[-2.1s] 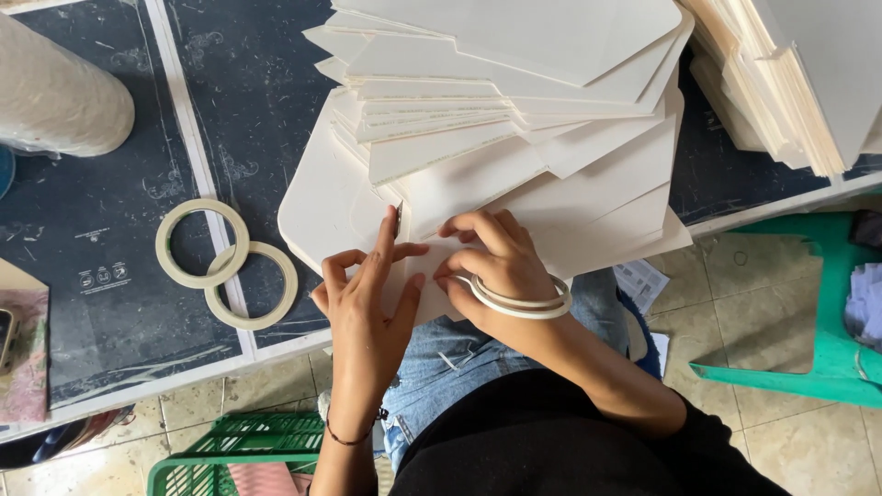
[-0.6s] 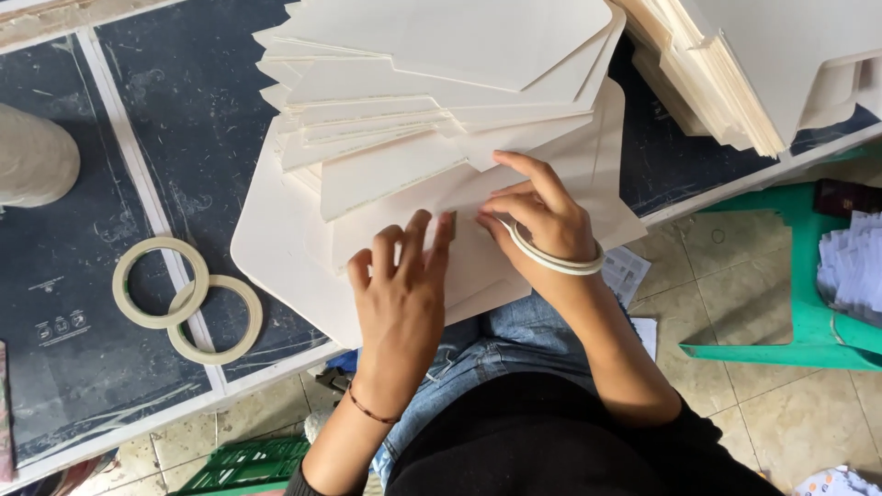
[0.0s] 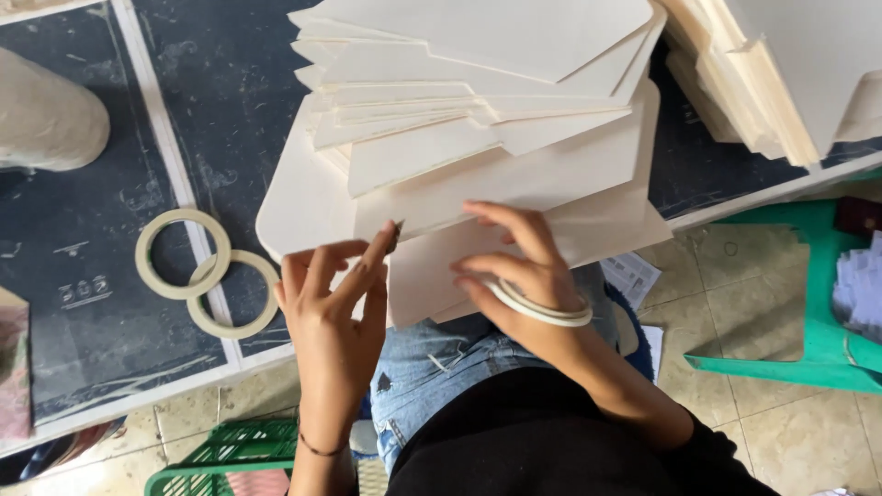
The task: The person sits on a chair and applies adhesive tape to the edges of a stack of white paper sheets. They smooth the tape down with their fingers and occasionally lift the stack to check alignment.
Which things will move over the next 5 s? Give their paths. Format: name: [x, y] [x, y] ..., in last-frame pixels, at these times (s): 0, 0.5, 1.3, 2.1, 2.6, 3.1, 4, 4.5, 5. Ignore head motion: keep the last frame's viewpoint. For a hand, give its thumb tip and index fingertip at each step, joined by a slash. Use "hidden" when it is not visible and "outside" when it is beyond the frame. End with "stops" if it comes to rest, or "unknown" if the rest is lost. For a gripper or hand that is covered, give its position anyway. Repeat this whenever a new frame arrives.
thin white tape rolls: [539, 302] [490, 329] [603, 288] [614, 240] [626, 203] [569, 217] [603, 271] [512, 303] [621, 254]
fanned stack of white paper sheets: [475, 138] [475, 138] [475, 138] [487, 109] [481, 103] [475, 118] [489, 118] [483, 128] [483, 128]
left hand: [369, 272]/[392, 227] [395, 304]/[383, 252] [500, 277]/[494, 217] [421, 220]/[372, 146] [395, 238]/[286, 177] [476, 266]/[419, 208] [440, 236]/[464, 187] [410, 285]/[397, 228] [417, 281]/[402, 227]
right hand: [461, 274]/[460, 263] [410, 297]/[419, 298] [527, 244]/[555, 252] [518, 196]/[533, 193] [519, 174]/[542, 168] [491, 186]/[493, 183] [521, 233]/[525, 223] [438, 290]/[443, 287] [541, 224]/[560, 226]

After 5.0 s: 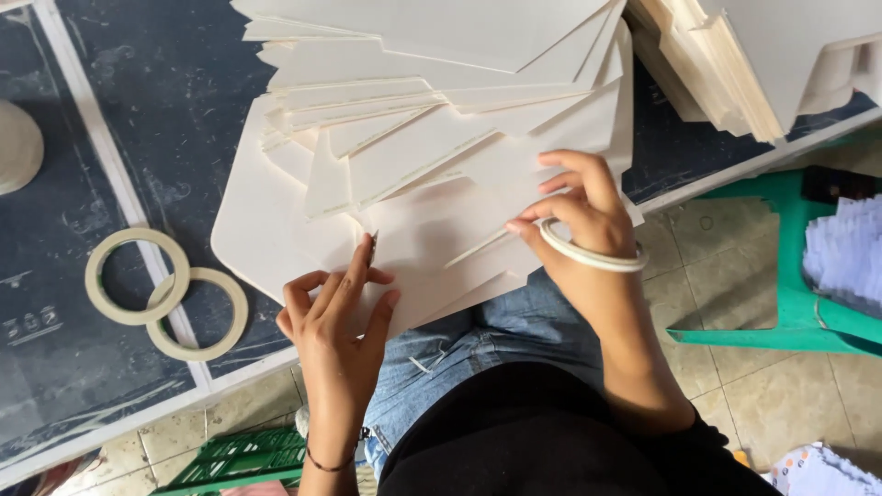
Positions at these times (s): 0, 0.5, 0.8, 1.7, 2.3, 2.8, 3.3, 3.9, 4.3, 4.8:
thin white tape rolls: [591, 248] [596, 244] [565, 243] [474, 340] [579, 296] [606, 298] [570, 274] [494, 340] [477, 351] [576, 281]
left hand: [387, 289]/[366, 235] [460, 253]/[463, 211] [423, 260]/[442, 231] [373, 325]/[366, 279] [379, 330]/[372, 289] [447, 273]/[472, 236] [437, 286]/[465, 241] [372, 311]/[367, 266] [378, 332]/[364, 286] [418, 302]/[419, 271]
right hand: [509, 222]/[528, 224] [515, 209]/[533, 213] [495, 209]/[498, 184] [392, 338]/[399, 335] [497, 272]/[516, 271] [520, 255]/[540, 258] [501, 235]/[506, 236] [414, 331]/[418, 325] [394, 335]/[398, 329] [502, 264]/[518, 264]

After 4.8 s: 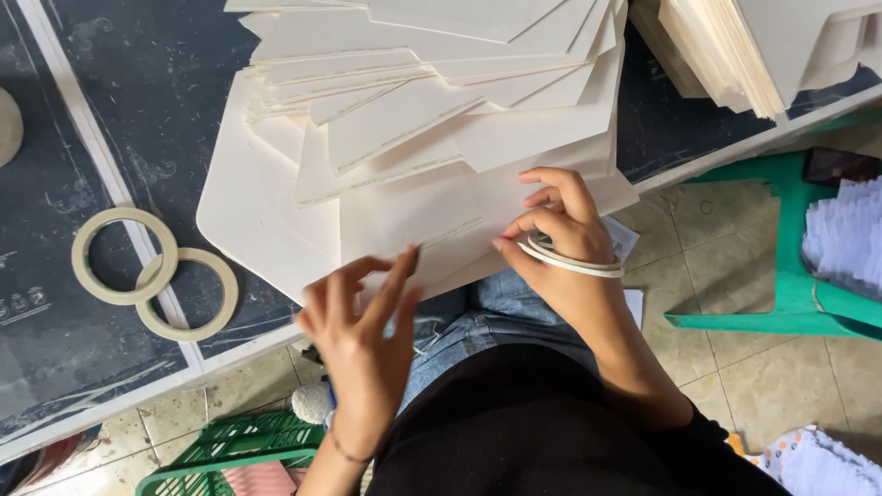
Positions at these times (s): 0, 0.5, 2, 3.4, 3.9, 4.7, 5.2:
thin white tape rolls: [569, 258] [568, 249] [552, 283] [555, 287] [460, 322] [598, 269] [574, 252]
left hand: [410, 281]/[409, 248] [390, 211]/[425, 155] [369, 308]/[349, 263] [404, 256]/[437, 221] [367, 312]/[331, 257] [438, 235]/[467, 189] [441, 257]/[468, 215]
right hand: [494, 241]/[511, 241] [504, 207]/[501, 206] [466, 266]/[485, 252] [477, 255]/[482, 244] [376, 313]/[392, 308] [514, 225]/[532, 225] [502, 210]/[507, 211]

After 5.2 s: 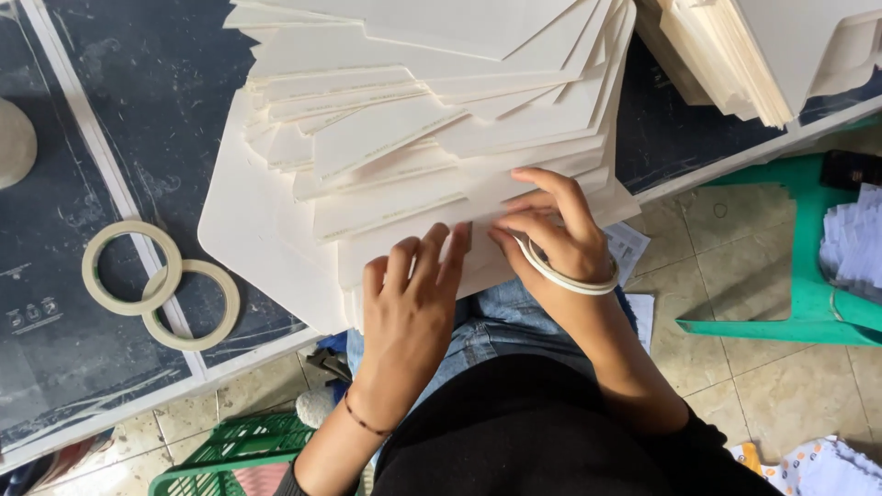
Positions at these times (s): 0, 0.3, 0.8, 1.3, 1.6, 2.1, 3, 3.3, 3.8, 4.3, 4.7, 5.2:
thin white tape rolls: [568, 267] [562, 309] [455, 335] [566, 279] [566, 281] [571, 261] [464, 330] [458, 330] [458, 324] [459, 333] [565, 272] [574, 274]
left hand: [436, 270]/[462, 229] [436, 267]/[463, 222] [349, 320]/[278, 264] [367, 319]/[310, 262] [471, 289]/[447, 236] [413, 248]/[443, 204] [350, 315]/[328, 266] [367, 320]/[330, 270] [347, 316]/[328, 269] [369, 321]/[334, 274] [373, 320]/[339, 267] [401, 221]/[441, 161]
right hand: [496, 224]/[500, 226] [486, 266]/[485, 262] [378, 321]/[384, 322] [487, 257]/[504, 261] [490, 251]/[509, 255] [497, 223]/[501, 218] [384, 332]/[387, 326] [380, 321]/[389, 322] [376, 330]/[387, 329] [378, 317]/[387, 313] [487, 254]/[507, 254] [499, 225]/[511, 226]

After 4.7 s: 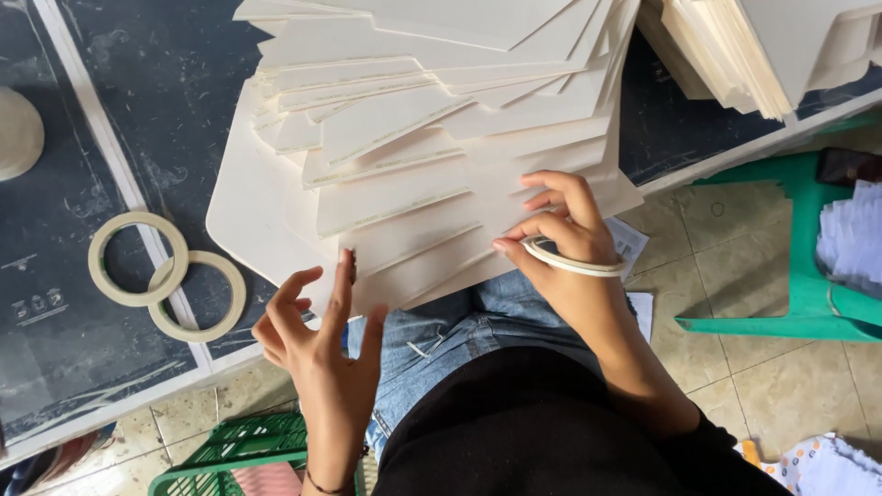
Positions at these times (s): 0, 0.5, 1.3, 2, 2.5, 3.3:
thin white tape rolls: [571, 258] [580, 258] [546, 298] [520, 300] [573, 270] [561, 280]
left hand: [380, 309]/[348, 254] [408, 209]/[449, 147] [383, 279]/[417, 224] [372, 312]/[332, 259] [488, 275]/[459, 210] [455, 248]/[482, 210]
right hand: [493, 242]/[513, 241] [506, 210]/[518, 212] [471, 266]/[470, 257] [436, 290]/[450, 272] [502, 239]/[515, 242] [485, 237]/[494, 238]

